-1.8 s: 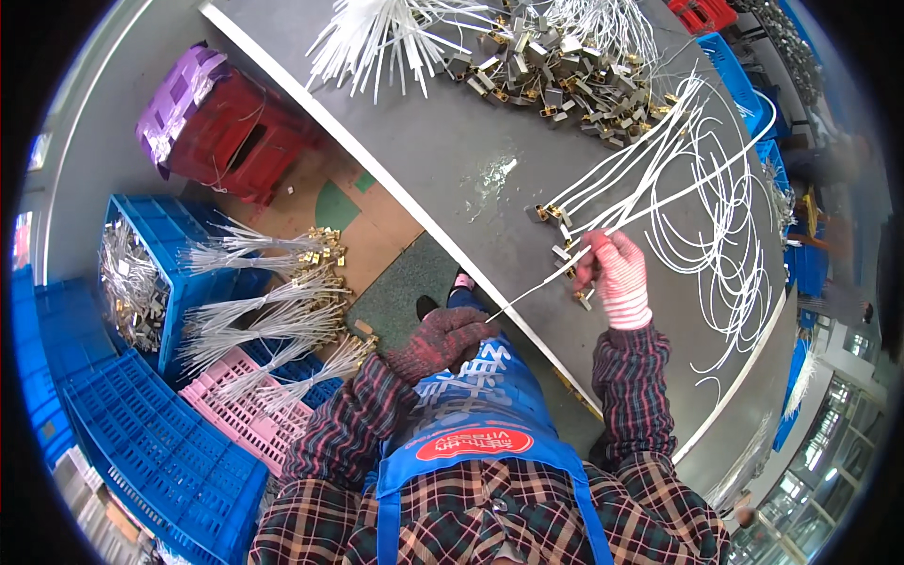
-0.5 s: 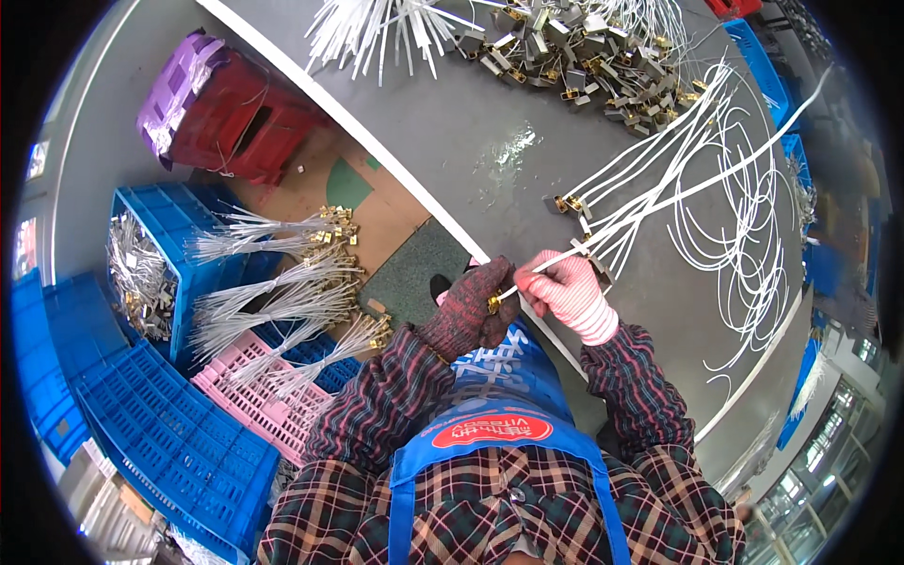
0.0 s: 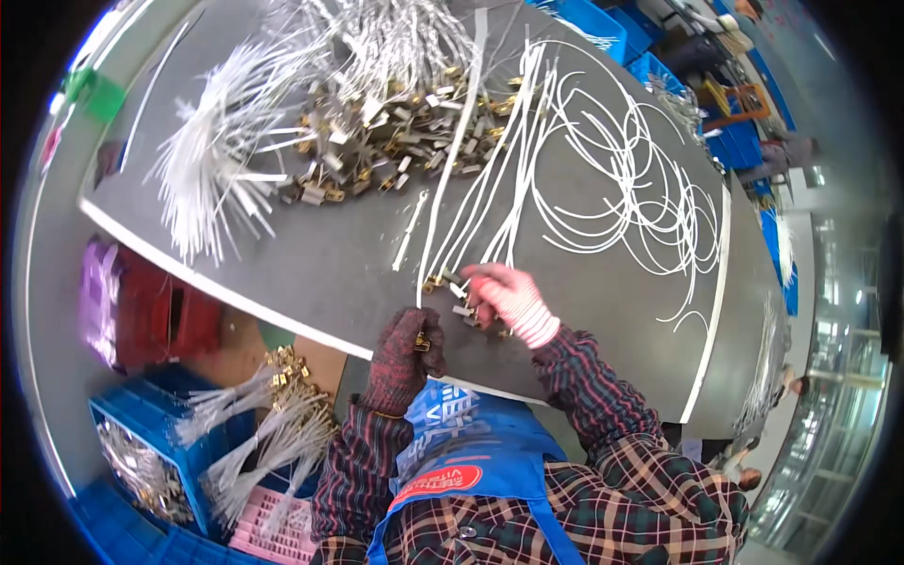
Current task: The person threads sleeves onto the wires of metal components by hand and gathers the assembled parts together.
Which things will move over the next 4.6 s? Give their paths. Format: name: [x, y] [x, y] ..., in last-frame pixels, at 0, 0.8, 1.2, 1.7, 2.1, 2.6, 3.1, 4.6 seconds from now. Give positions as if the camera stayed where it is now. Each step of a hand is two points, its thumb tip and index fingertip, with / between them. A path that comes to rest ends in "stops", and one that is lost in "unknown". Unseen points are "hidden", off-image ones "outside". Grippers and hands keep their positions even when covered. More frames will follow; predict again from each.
white sleeve: [455, 148] [499, 156] [487, 169] [487, 169] [487, 169] [487, 169] hidden hidden
metal component with wire: [421, 340] [443, 274] [427, 281] [427, 281] [427, 281] [427, 281] hidden hidden
white sleeve: hidden [538, 195] [541, 203] [536, 202] [528, 196] [526, 195] [471, 134] [512, 150]
metal component with wire: hidden hidden [364, 159] [365, 184] [385, 246] [385, 243] [413, 284] [438, 362]
left hand: [414, 313]/[432, 320] [466, 283]/[446, 265] [413, 181]/[382, 158] [402, 205]/[380, 198] [390, 291]/[382, 281] [388, 283]/[378, 281] [419, 344]/[423, 341] [386, 530]/[388, 536]
right hand: [482, 282]/[470, 277] [586, 210]/[585, 197] [597, 235]/[595, 233] [588, 245]/[589, 248] [578, 247]/[590, 257] [586, 254]/[580, 255] [445, 301]/[436, 308] [454, 222]/[446, 223]

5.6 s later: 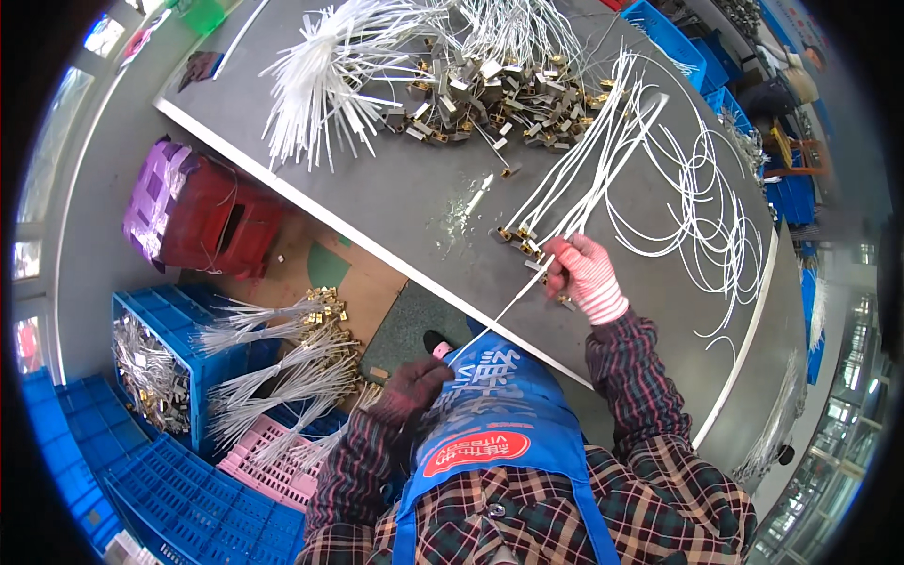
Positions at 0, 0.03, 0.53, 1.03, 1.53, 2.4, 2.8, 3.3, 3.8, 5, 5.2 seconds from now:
white sleeve: [607, 172] [600, 183] [585, 180] [589, 156] [622, 143] [618, 153] [609, 149] [581, 136] [590, 138] hidden hidden
metal component with wire: [473, 339] [471, 334] [503, 302] [513, 258] [524, 263] [532, 266] [530, 268] [528, 236] [529, 236] hidden hidden
white sleeve: hidden hidden hidden hidden hidden hidden hidden [609, 190] [615, 151] [553, 166] [555, 164]
metal component with wire: hidden hidden hidden hidden hidden hidden hidden hidden hidden [462, 229] [471, 287]
left hand: [446, 371]/[450, 378] [455, 362]/[458, 369] [500, 309]/[498, 319] [503, 263]/[504, 273] [512, 225]/[528, 250] [530, 224]/[538, 247] [521, 221]/[534, 250] [532, 238]/[533, 244] [532, 205]/[509, 196] [464, 328]/[468, 335] [437, 394]/[442, 401]
right hand: [559, 245]/[547, 251] [551, 253]/[539, 258] [544, 243]/[535, 254] [534, 228]/[528, 238] [547, 216]/[557, 232] [556, 218]/[551, 225] [543, 237]/[535, 244] [630, 152]/[631, 141] [697, 178]/[698, 186] [472, 250]/[455, 257] [485, 233]/[471, 243]

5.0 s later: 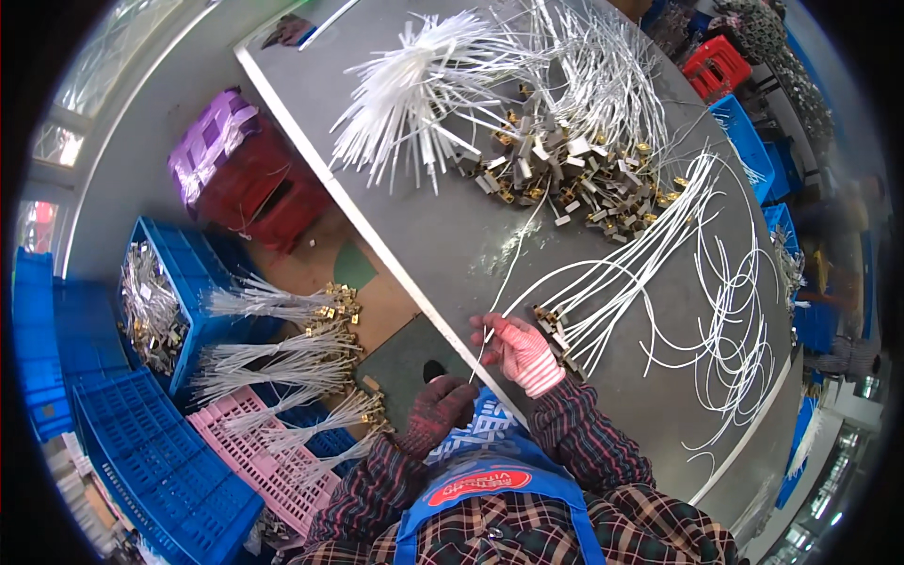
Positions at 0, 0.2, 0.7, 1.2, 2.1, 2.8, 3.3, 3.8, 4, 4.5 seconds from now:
white sleeve: [607, 263] [610, 263] [592, 279] [701, 300] [665, 267] [634, 245] [654, 216] [642, 215] [644, 223] [638, 240]
metal component with wire: [500, 294] [489, 349] [451, 362] [470, 365] [497, 362] [514, 337] [560, 304] [550, 310] [552, 312] [557, 314]
white sleeve: hidden hidden hidden hidden hidden hidden [705, 325] [688, 329] [668, 344] [679, 335]
left hand: [470, 390]/[472, 396] [424, 438]/[426, 445] [394, 429]/[399, 430] [374, 433]/[378, 434] [479, 374]/[482, 375] [519, 316]/[520, 324] [560, 306]/[553, 292] [551, 317]/[546, 297] [554, 324]/[549, 302] [564, 283]/[552, 263]
right hand: [503, 320]/[484, 319] [521, 306]/[503, 309] [493, 324]/[482, 316] [626, 271]/[613, 260] [580, 312]/[566, 315] [532, 312]/[524, 317] [699, 312]/[709, 309] [687, 329]/[691, 332] [672, 345]/[671, 347] [677, 337]/[671, 335]

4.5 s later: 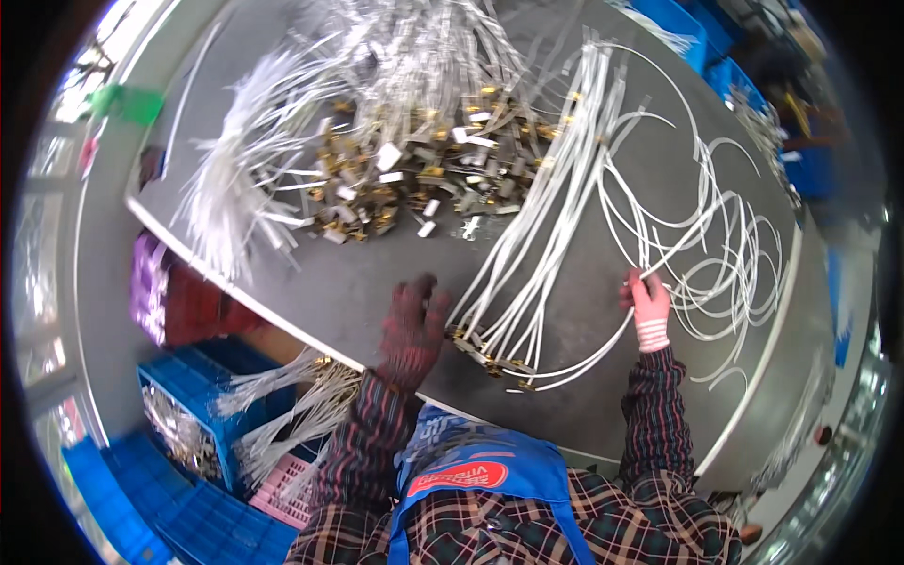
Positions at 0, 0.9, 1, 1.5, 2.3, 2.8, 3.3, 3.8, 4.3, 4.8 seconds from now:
white sleeve: [638, 271] [501, 177] [505, 194] [472, 232] [508, 205] [501, 265] [539, 265] [569, 254] [498, 191] [527, 203]
metal component with wire: hidden [419, 311] [414, 331] [405, 426] [412, 402] [407, 446] [422, 423] [426, 396] [454, 323] [446, 334]
white sleeve: hidden hidden hidden hidden hidden hidden hidden hidden [671, 270] [621, 205]
left hand: [448, 300]/[431, 281] [428, 374]/[434, 372] [421, 405]/[425, 400] [402, 507]/[400, 496] [389, 484]/[393, 479] [394, 481]/[402, 481] [423, 436]/[432, 437] [415, 389]/[428, 386] [462, 339]/[446, 318] [444, 206]/[410, 191]
right hand: [636, 276]/[629, 274] [433, 336]/[429, 337] [424, 358]/[422, 359] [407, 349]/[401, 349] [445, 281]/[438, 273] [433, 395]/[433, 384] [440, 397]/[439, 394] [451, 368]/[448, 367] [644, 286]/[654, 276] [606, 320]/[589, 324]

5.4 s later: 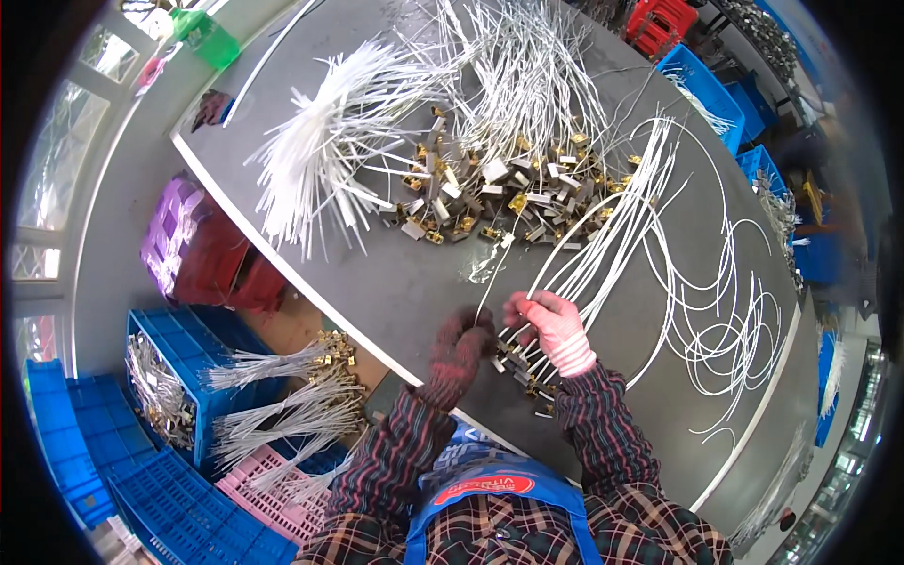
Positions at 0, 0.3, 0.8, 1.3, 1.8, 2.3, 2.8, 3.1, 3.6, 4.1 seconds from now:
white sleeve: [614, 196] [600, 230] [599, 234] [674, 218] [675, 248] [627, 256] [596, 290] [592, 300] [591, 295] [599, 283]
metal component with wire: [492, 280] [483, 340] [448, 389] [455, 385] [458, 397] [452, 415] [436, 433] [432, 437] [438, 437] [444, 435]
left hand: [486, 325]/[486, 317] [467, 384]/[467, 385] [400, 465]/[403, 463] [385, 468]/[388, 468] [387, 471]/[394, 471] [392, 480]/[402, 482] [398, 476]/[405, 473] [393, 474]/[398, 466] [396, 472]/[401, 465] [404, 473]/[413, 472]
right hand: [524, 301]/[515, 300] [500, 316]/[484, 314] [484, 332]/[472, 330] [561, 268]/[551, 261] [575, 284]/[565, 276] [547, 317]/[536, 311] [481, 389]/[478, 387] [488, 388]/[486, 382] [494, 390]/[493, 381] [513, 378]/[510, 372]

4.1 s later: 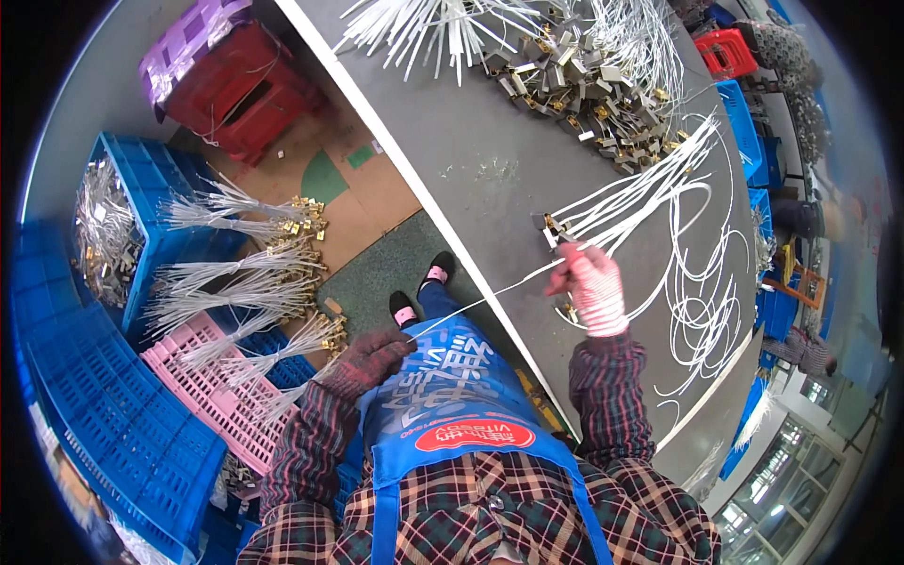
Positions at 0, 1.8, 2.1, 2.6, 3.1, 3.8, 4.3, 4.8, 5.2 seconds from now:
white sleeve: [678, 191] [699, 252] [625, 140] [685, 149] [692, 190] [683, 229] [661, 232] [677, 266] [682, 254]
metal component with wire: [473, 304] [484, 303] [492, 321] [500, 323] [490, 322] [482, 321] [482, 327] [497, 340] [498, 351]
left hand: [406, 347]/[411, 350] [461, 339]/[463, 351] [463, 342]/[474, 351] [461, 372]/[479, 361] [458, 345]/[468, 347] [444, 345]/[453, 328] [447, 347]/[454, 335] [442, 371]/[454, 373] [444, 382]/[457, 383]
right hand: [574, 253]/[562, 251] [531, 277]/[527, 268] [531, 268]/[518, 266] [575, 243]/[558, 235] [584, 251]/[567, 248] [584, 268]/[566, 262] [584, 280]/[567, 266] [595, 323]/[580, 311] [590, 328]/[574, 319]

